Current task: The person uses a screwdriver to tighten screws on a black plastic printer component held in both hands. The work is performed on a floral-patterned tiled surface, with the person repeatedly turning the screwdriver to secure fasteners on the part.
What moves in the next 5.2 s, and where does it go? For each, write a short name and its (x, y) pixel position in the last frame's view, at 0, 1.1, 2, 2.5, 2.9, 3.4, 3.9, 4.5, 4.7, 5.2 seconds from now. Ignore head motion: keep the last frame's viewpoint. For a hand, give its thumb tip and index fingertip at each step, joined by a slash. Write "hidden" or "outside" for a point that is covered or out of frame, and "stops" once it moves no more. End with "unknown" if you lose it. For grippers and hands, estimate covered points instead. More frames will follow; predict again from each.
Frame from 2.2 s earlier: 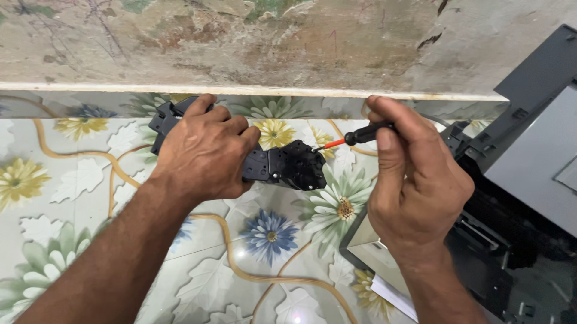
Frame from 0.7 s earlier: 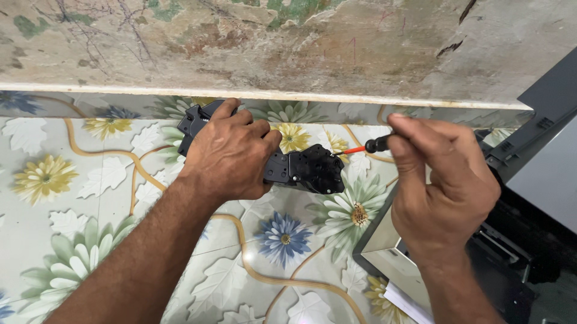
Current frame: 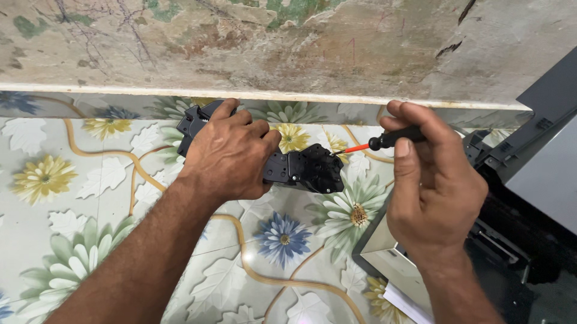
black and orange screwdriver: (380, 142) (382, 140) (384, 140) (384, 144) (388, 171) (380, 174) (376, 176) (373, 182) (372, 180) (381, 183)
right hand: (399, 138)/(408, 105) (401, 136)/(421, 100) (409, 141)/(429, 98) (404, 139)/(426, 104) (405, 160)/(433, 130) (393, 164)/(415, 135) (385, 168)/(402, 144) (383, 169)/(393, 162) (382, 173)/(390, 169) (402, 175)/(416, 161)

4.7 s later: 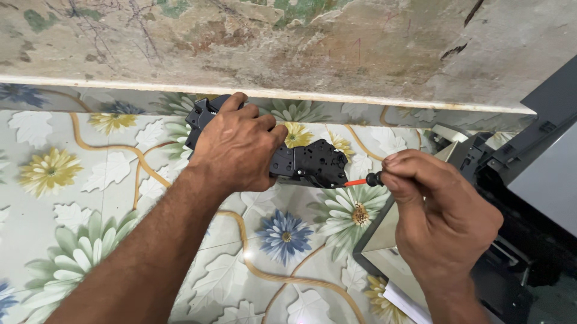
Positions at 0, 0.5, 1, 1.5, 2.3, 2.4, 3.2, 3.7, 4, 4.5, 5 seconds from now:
black and orange screwdriver: (377, 178) (386, 181) (388, 180) (390, 182) (389, 183) (388, 183) (387, 182) (381, 182) (384, 181) stops
left hand: (266, 176)/(271, 142) (265, 173)/(272, 139) (266, 174)/(274, 139) (265, 170)/(273, 138) (265, 170)/(273, 138) (267, 173)/(272, 139) (265, 169)/(273, 137) (265, 170)/(271, 139) (264, 169)/(269, 139) (264, 166)/(272, 137) (262, 163)/(271, 137)
right hand: (387, 172)/(395, 168) (407, 174)/(421, 160) (403, 168)/(429, 156) (405, 170)/(431, 160) (402, 171)/(429, 163) (402, 173)/(429, 165) (403, 168)/(420, 155) (391, 166)/(412, 157) (400, 168)/(415, 159) (396, 170)/(418, 160) (400, 165)/(413, 156)

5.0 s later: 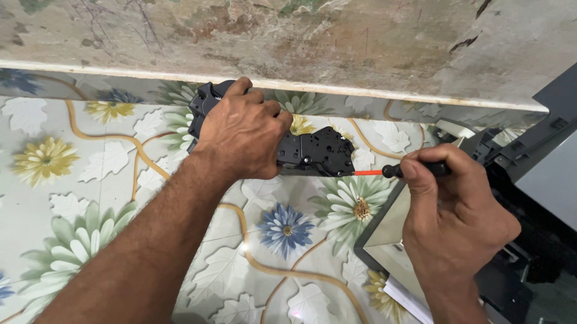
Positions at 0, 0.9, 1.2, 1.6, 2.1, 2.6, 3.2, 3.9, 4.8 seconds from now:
black plastic printer cartridge: (281, 147) (282, 142) (282, 141) (281, 140) (281, 140) (280, 139) (277, 136) (277, 136) (275, 131)
black and orange screwdriver: (394, 171) (398, 166) (399, 166) (393, 153) (391, 152) (380, 157) (392, 151) (383, 148) (396, 157)
left hand: (264, 154)/(274, 126) (267, 151)/(272, 126) (268, 153)/(271, 123) (290, 177)/(288, 112) (284, 164)/(283, 124) (286, 164)/(282, 132) (270, 154)/(282, 133) (269, 151)/(274, 139) (269, 149)/(264, 137)
right hand: (410, 156)/(424, 147) (420, 154)/(432, 148) (439, 155)/(435, 140) (428, 135)/(423, 123) (445, 125)/(421, 95) (422, 144)/(410, 149) (443, 132)/(431, 143) (438, 112)/(434, 84) (396, 149)/(411, 149)

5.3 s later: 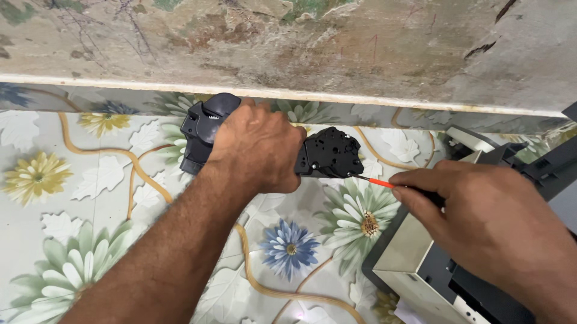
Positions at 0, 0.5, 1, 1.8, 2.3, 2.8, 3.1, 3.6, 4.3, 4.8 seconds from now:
black plastic printer cartridge: (281, 148) (270, 162) (269, 163) (268, 162) (272, 171) (271, 178) (267, 179) (265, 180) (260, 181) (256, 183)
black and orange screwdriver: (404, 189) (377, 218) (371, 224) (378, 222) (414, 208) (459, 186) (439, 168) (430, 164) (420, 163) (417, 172)
left hand: (282, 173)/(277, 153) (279, 187)/(280, 169) (280, 183)/(280, 169) (281, 186)/(283, 170) (279, 198)/(285, 174) (283, 211)/(298, 164) (289, 216)/(320, 137) (333, 215)/(330, 137) (352, 220)/(350, 153) (364, 209)/(329, 164)
right hand: (405, 199)/(408, 190) (373, 224)/(375, 210) (367, 227)/(369, 215) (372, 226)/(373, 214) (408, 220)/(434, 208) (468, 176)/(516, 145) (438, 159)/(489, 108) (427, 157)/(470, 110) (441, 124)/(439, 113) (506, 122)/(465, 172)

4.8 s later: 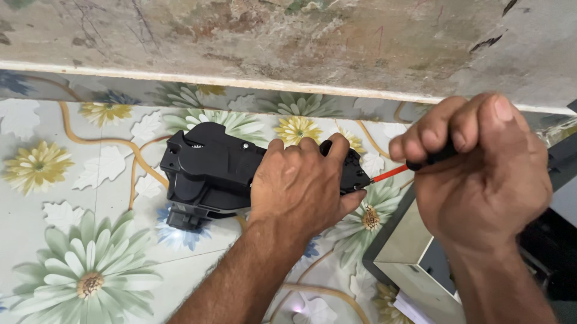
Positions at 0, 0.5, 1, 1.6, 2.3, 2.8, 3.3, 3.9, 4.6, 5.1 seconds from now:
black and orange screwdriver: (418, 161) (415, 169) (417, 167) (427, 177) (417, 177) (420, 164) (427, 170) stops
right hand: (510, 111)/(466, 161) (515, 106)/(465, 157) (520, 112)/(473, 154) (500, 138)/(471, 142) (476, 155)/(469, 177) (482, 121)/(481, 112) (425, 161)/(471, 117) (463, 151)/(462, 139) (488, 154)/(467, 145) (474, 151)/(461, 143)

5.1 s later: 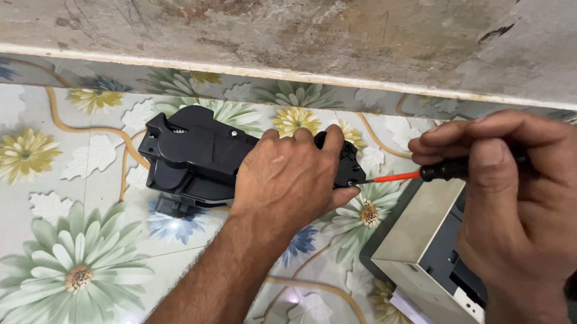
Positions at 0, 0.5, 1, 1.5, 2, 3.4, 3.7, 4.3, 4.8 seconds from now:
black and orange screwdriver: (435, 172) (436, 172) (428, 163) (424, 174) (432, 171) (439, 167) (438, 146) (426, 148) (419, 160)
left hand: (354, 196)/(321, 144) (352, 197)/(322, 143) (352, 198)/(324, 141) (353, 199)/(320, 150) (353, 204)/(321, 154) (353, 184)/(318, 134) (351, 192)/(320, 136) stops
right hand: (492, 147)/(476, 139) (458, 150)/(475, 124) (477, 129)/(449, 116) (499, 142)/(465, 164) (565, 125)/(493, 168) (534, 139)/(495, 159) (455, 116)/(486, 93) (435, 134)/(478, 98) (446, 144)/(466, 126)

